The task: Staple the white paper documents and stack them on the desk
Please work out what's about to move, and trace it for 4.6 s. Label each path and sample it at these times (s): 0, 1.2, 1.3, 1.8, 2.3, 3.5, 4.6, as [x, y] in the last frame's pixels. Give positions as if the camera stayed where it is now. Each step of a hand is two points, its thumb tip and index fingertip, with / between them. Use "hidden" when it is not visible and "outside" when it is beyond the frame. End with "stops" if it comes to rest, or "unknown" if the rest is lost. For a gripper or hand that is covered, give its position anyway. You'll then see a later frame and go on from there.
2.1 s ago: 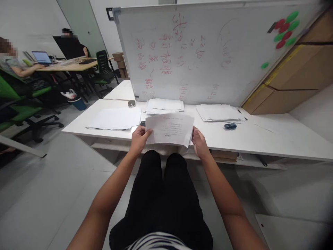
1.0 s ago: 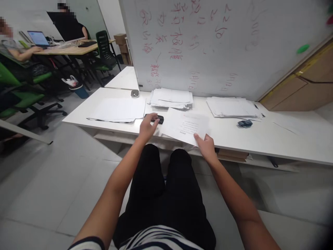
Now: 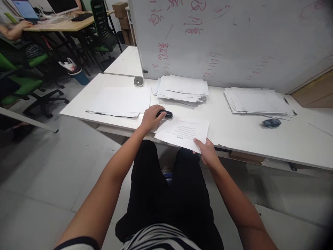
white printed document: [183, 131] [209, 128] [210, 117] [182, 85] stops
white document with printed table: hidden hidden hidden hidden hidden [262, 97] [255, 86]
white sheet with oval logo: hidden hidden hidden hidden hidden [263, 96] [255, 83]
right hand: [193, 138]/[192, 135] [223, 135]/[224, 133] [221, 124]/[222, 121] [202, 85]/[213, 76] [236, 105]/[243, 103] [244, 104]/[244, 102] [262, 97]/[254, 97]

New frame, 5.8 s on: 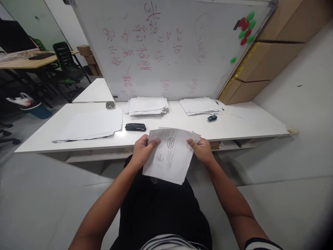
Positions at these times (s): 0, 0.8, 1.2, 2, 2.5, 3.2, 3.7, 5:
white document with printed table: [174, 156] [200, 158] [223, 160] [191, 136] [171, 116] [170, 122] [172, 122] [162, 140]
white sheet with oval logo: [168, 156] [176, 112] [178, 98] [201, 106] stops
right hand: [187, 138]/[185, 142] [216, 152]/[212, 153] [232, 161]/[229, 165] [209, 142]/[199, 143] [176, 117]/[178, 117] [178, 123]/[179, 122] [180, 122]/[182, 124] [167, 144]/[169, 141]

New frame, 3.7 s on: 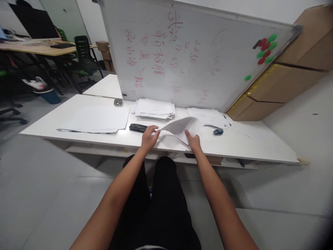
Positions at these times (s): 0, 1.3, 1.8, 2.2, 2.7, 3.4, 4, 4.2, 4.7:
white document with printed table: [176, 129] [160, 146] [160, 146] [153, 146] [154, 146] [172, 152] [154, 97] [154, 106] [154, 106]
left hand: [159, 131]/[159, 129] [138, 122]/[134, 130] [138, 122]/[132, 130] [140, 124]/[136, 130] [141, 124]/[137, 130] [138, 124]/[134, 131] [138, 124]/[137, 131] stops
right hand: [185, 130]/[186, 133] [168, 151]/[170, 148] [167, 151]/[170, 148] [161, 149]/[162, 147] [161, 149]/[162, 148] [184, 159]/[185, 156] [163, 102]/[169, 95] [165, 105]/[172, 96] [200, 123]/[205, 121]

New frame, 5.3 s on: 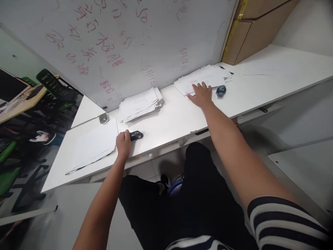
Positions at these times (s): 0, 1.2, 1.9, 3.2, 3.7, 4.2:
plain white paper set: hidden [195, 82] [193, 82] [153, 109] [158, 112] [162, 122]
left hand: [127, 131]/[129, 139] [127, 132]/[128, 141] [127, 132]/[128, 140] [149, 127]/[152, 131] [152, 129]/[151, 126] [151, 135]/[153, 128]
right hand: [188, 95]/[193, 86] [194, 92]/[196, 93] [194, 92]/[195, 92] [168, 105]/[169, 107] [173, 106]/[178, 93] [169, 121]/[172, 99]

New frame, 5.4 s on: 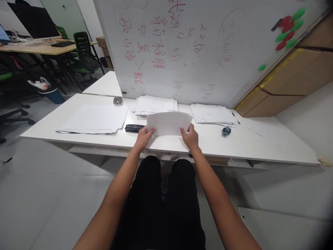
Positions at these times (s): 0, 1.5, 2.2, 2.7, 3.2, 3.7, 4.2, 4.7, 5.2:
plain white paper set: [169, 124] [170, 124] [174, 147] [161, 147] [148, 147] [158, 148] [165, 139] [156, 141] [154, 142]
left hand: [155, 128]/[155, 128] [155, 129]/[156, 128] [144, 134]/[142, 124] [143, 132]/[140, 126] [143, 132]/[141, 126] [142, 129]/[138, 124] [142, 129]/[138, 124] [144, 130]/[142, 127] [149, 119]/[148, 120]
right hand: [181, 128]/[185, 124] [186, 126]/[185, 128] [194, 156]/[193, 154] [176, 152]/[177, 149] [163, 148]/[164, 145] [174, 148]/[175, 145] [182, 140]/[184, 137] [171, 141]/[171, 139] [168, 146]/[168, 142]

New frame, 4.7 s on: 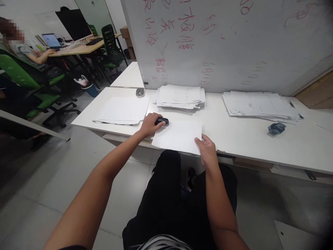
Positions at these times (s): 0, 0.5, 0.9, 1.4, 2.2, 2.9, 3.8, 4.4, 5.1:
plain white paper set: [178, 135] [176, 136] [180, 137] [178, 139] [172, 139] [179, 89] [179, 93] stops
white paper sheets: hidden hidden hidden hidden hidden [254, 104] [254, 104] [250, 103] [240, 102]
left hand: [164, 123]/[163, 119] [170, 111]/[168, 112] [171, 114]/[168, 111] [168, 114]/[165, 112] [155, 106]/[160, 109] [162, 126]/[157, 121] stops
right hand: [195, 137]/[194, 133] [191, 141]/[191, 137] [185, 142]/[186, 140] [183, 145]/[185, 142] [184, 144]/[185, 141] [192, 88]/[197, 88] [228, 107]/[235, 106] [239, 107]/[235, 106] [239, 109]/[238, 100]

